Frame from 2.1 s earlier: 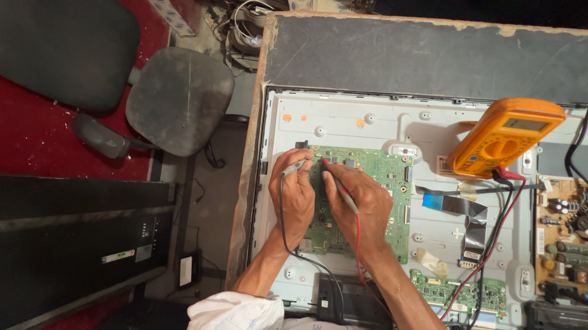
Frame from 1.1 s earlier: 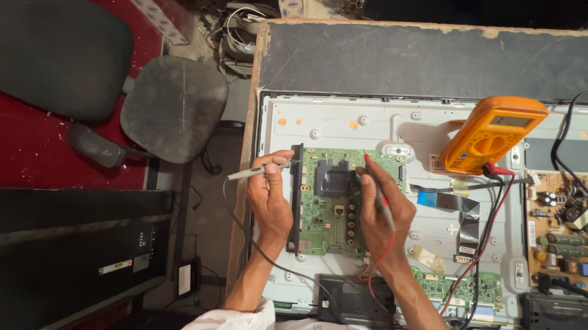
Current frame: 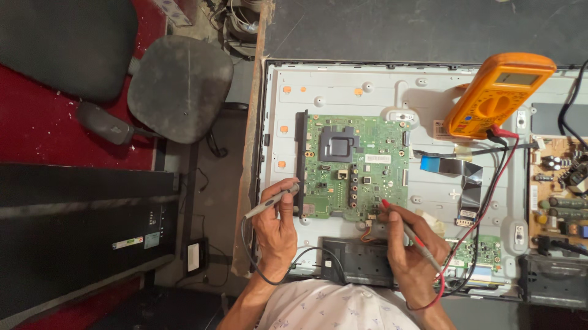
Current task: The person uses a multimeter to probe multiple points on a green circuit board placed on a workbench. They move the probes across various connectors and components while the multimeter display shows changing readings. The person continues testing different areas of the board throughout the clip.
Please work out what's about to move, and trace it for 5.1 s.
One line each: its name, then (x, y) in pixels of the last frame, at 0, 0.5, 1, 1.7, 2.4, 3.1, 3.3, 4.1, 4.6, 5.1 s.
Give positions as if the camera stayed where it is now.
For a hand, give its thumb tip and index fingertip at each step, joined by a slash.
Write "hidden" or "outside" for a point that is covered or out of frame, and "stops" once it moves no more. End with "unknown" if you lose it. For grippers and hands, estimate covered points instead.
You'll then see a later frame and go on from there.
gray multimeter probe with black lead: (274, 200) (281, 203) (281, 206) (285, 208) stops
red-tipped multimeter probe with red lead: (412, 235) (344, 232) (341, 228) stops
left hand: (288, 194)/(291, 182) (296, 196)/(298, 188) stops
right hand: (394, 213)/(393, 205) (327, 214)/(324, 203) (325, 210)/(322, 198) stops

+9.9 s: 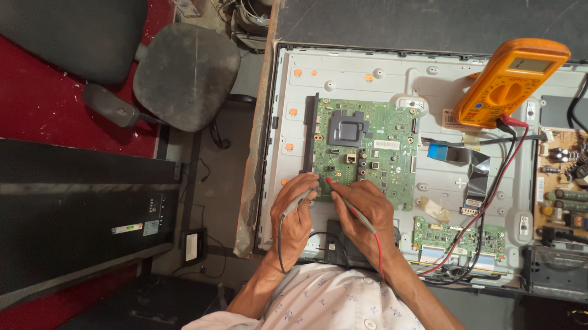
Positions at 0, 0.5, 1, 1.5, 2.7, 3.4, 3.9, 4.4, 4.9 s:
gray multimeter probe with black lead: (298, 201) (296, 202) (295, 200) (298, 201) (298, 201) (298, 200) (298, 200) (317, 220) (340, 213)
red-tipped multimeter probe with red lead: (355, 212) (354, 212) (354, 211) (355, 210) (354, 208) (420, 210) (423, 212) (422, 226) (417, 239)
left hand: (315, 192)/(315, 182) (314, 191)/(314, 182) (314, 191)/(314, 184) (315, 191)/(316, 183) (315, 191)/(316, 183) (316, 191)/(317, 185) (316, 191)/(316, 183) (343, 210)/(340, 200) (359, 210)/(359, 203)
right hand: (334, 195)/(332, 180) (334, 196)/(333, 182) (334, 196)/(333, 182) (334, 194)/(332, 180) (335, 195)/(334, 183) (395, 194)/(397, 177) (401, 200)/(400, 185) (402, 213)/(400, 199) (398, 224)/(394, 214)

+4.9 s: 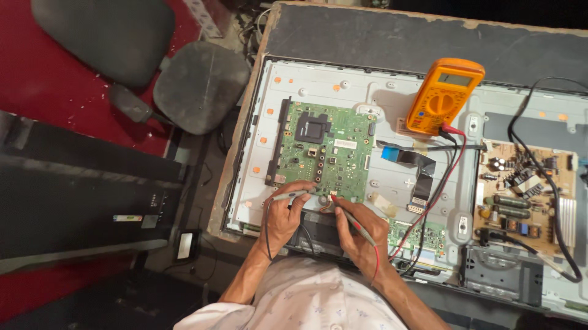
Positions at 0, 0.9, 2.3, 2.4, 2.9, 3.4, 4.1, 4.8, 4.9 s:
red-tipped multimeter probe with red lead: (355, 223) (334, 230) stops
right hand: (340, 208)/(338, 199) (326, 211)/(325, 200) stops

